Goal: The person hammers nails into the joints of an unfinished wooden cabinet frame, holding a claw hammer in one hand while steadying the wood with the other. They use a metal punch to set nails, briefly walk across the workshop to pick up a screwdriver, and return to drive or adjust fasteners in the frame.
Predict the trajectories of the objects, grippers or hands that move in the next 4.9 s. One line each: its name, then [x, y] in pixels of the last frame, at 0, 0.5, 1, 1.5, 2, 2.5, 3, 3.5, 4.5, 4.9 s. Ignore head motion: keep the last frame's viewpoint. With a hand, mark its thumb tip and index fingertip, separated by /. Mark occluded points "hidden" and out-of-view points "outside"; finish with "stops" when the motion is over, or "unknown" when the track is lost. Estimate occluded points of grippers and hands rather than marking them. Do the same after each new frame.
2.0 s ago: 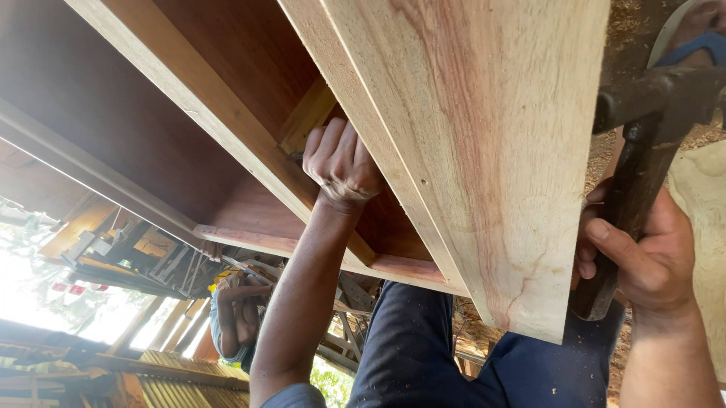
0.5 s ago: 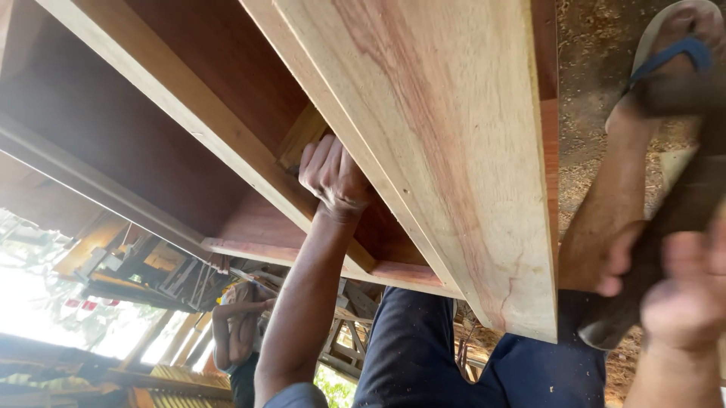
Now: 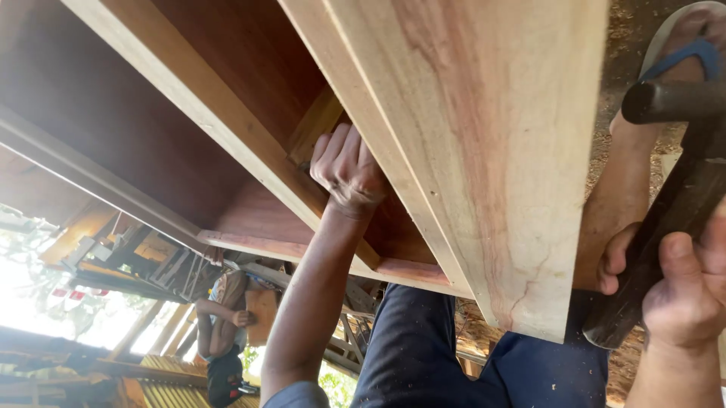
dark claw hammer: [678, 198] [658, 206] [656, 198] [626, 173] [688, 225] [678, 168] [624, 157] [709, 153] [685, 165] [686, 161]
thin metal punch: hidden hidden hidden hidden hidden hidden hidden [322, 141] [305, 151] [303, 151]
right hand: [678, 237]/[667, 202] [654, 241]/[626, 228] [649, 237]/[602, 264] [625, 213]/[647, 130] [607, 210]/[621, 134] [608, 206]/[618, 144] [645, 209]/[668, 137] [707, 190]/[704, 139] [680, 200]/[702, 129] [678, 196]/[700, 123]

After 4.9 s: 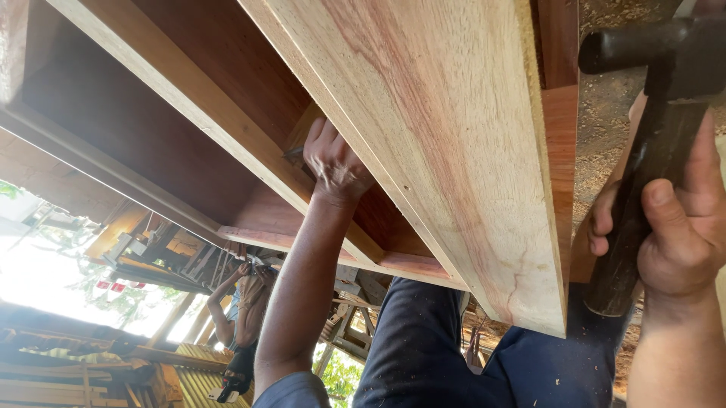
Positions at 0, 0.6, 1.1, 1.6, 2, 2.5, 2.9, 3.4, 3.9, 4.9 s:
dark claw hammer: [660, 147] [687, 184] [659, 137] [654, 147] [657, 144] [674, 229] [680, 159] [671, 132] [647, 150] [674, 119]
left hand: [386, 125]/[372, 119] [379, 126]/[369, 115] [376, 137]/[367, 121] [373, 134]/[366, 119] [374, 129]/[363, 118] [370, 126]/[359, 122] [366, 120]/[359, 124] [373, 132]/[363, 116] [369, 142]/[364, 135] [373, 122]/[359, 111]
right hand: [649, 184]/[677, 107] [702, 190]/[679, 205] [646, 174]/[686, 93] [646, 185]/[682, 107] [647, 183]/[682, 107] [662, 169]/[661, 135] [697, 182]/[647, 165] [654, 171]/[651, 126] [637, 183]/[624, 151] [589, 141]/[574, 104]

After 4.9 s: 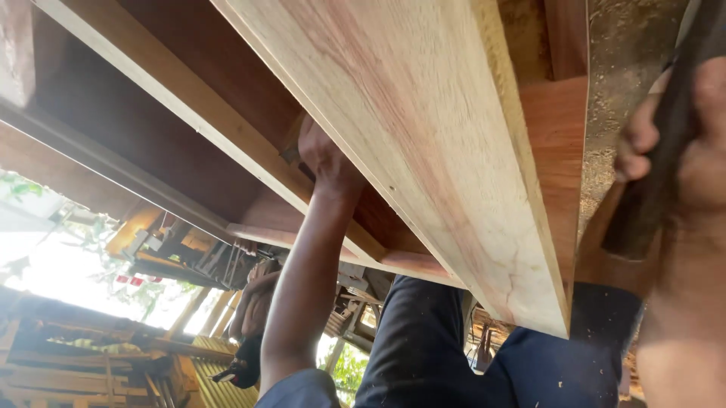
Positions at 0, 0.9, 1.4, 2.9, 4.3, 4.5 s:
dark claw hammer: [675, 119] [651, 112] [564, 127] [617, 156] [685, 209] [700, 224]
thin metal punch: [290, 154] [290, 166] [285, 168] [298, 165] hidden hidden
left hand: [372, 124]/[359, 113] [374, 140]/[359, 131] [363, 137]/[354, 130] [397, 146]/[380, 134] [377, 149]/[363, 145] [379, 151]/[365, 144]
right hand: [588, 142]/[573, 105] [636, 147]/[643, 80] [576, 166]/[570, 109] [613, 180]/[606, 120] [668, 255]/[643, 255] [678, 273]/[660, 248]

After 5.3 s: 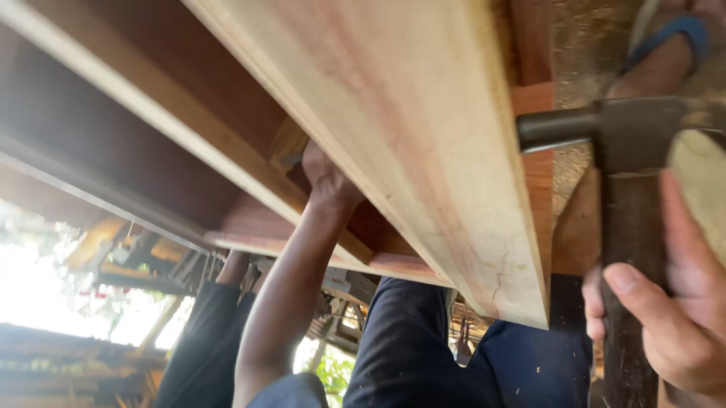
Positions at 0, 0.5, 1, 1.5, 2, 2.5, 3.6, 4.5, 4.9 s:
dark claw hammer: [632, 227] [629, 228] [640, 229] [620, 216] [617, 226] [632, 230] [687, 316] [677, 303] [589, 217]
left hand: [368, 143]/[363, 130] [381, 148]/[369, 144] [376, 144]/[365, 144] [373, 143]/[358, 135] [378, 149]/[369, 142] [379, 152]/[369, 148] [373, 144]/[359, 135] [351, 145]/[353, 128] [365, 152]/[359, 135]
right hand: [617, 278]/[649, 186] [618, 273]/[662, 190] [627, 273]/[671, 182] [612, 265]/[630, 178] [610, 267]/[632, 187] [629, 265]/[662, 185] [672, 294]/[659, 280] [684, 328]/[660, 321] [608, 247]/[615, 202]

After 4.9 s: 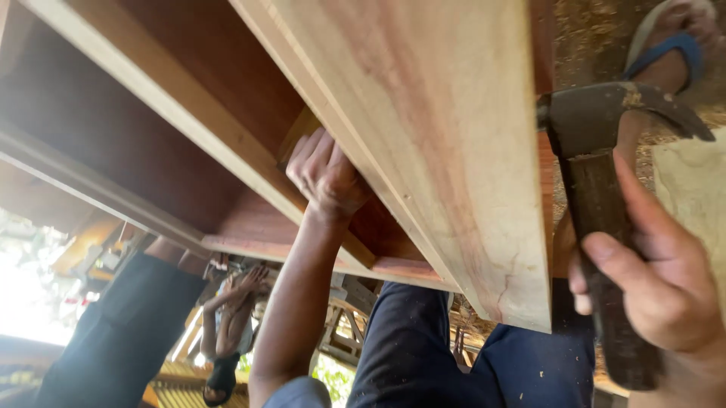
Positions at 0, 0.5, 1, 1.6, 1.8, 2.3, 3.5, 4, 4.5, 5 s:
dark claw hammer: [598, 210] [612, 237] [691, 273] [591, 228] [612, 222] [669, 216] [677, 212] [676, 297] [671, 262] [712, 328]
thin metal punch: hidden hidden hidden hidden [293, 153] [304, 217] [299, 169] [301, 172] [293, 173] [288, 174]
left hand: [370, 145]/[363, 128] [376, 139]/[359, 122] [392, 151]/[370, 132] [389, 156]/[366, 137] [384, 146]/[371, 126] [368, 192]/[368, 173] [381, 157]/[381, 139] [373, 155]/[375, 137] [373, 160]/[369, 143] [380, 147]/[372, 135]
right hand: [620, 239]/[623, 193] [608, 276]/[627, 198] [712, 286]/[648, 324] [589, 263]/[607, 197] [610, 261]/[623, 188] [661, 248]/[671, 188] [651, 254]/[641, 260] [667, 288]/[657, 304] [687, 261]/[651, 264] outside

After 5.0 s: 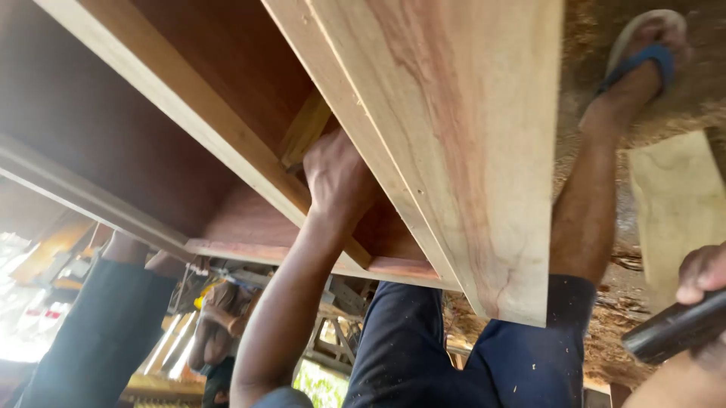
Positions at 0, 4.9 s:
left hand: [388, 147]/[381, 135] [129, 54]/[154, 80]

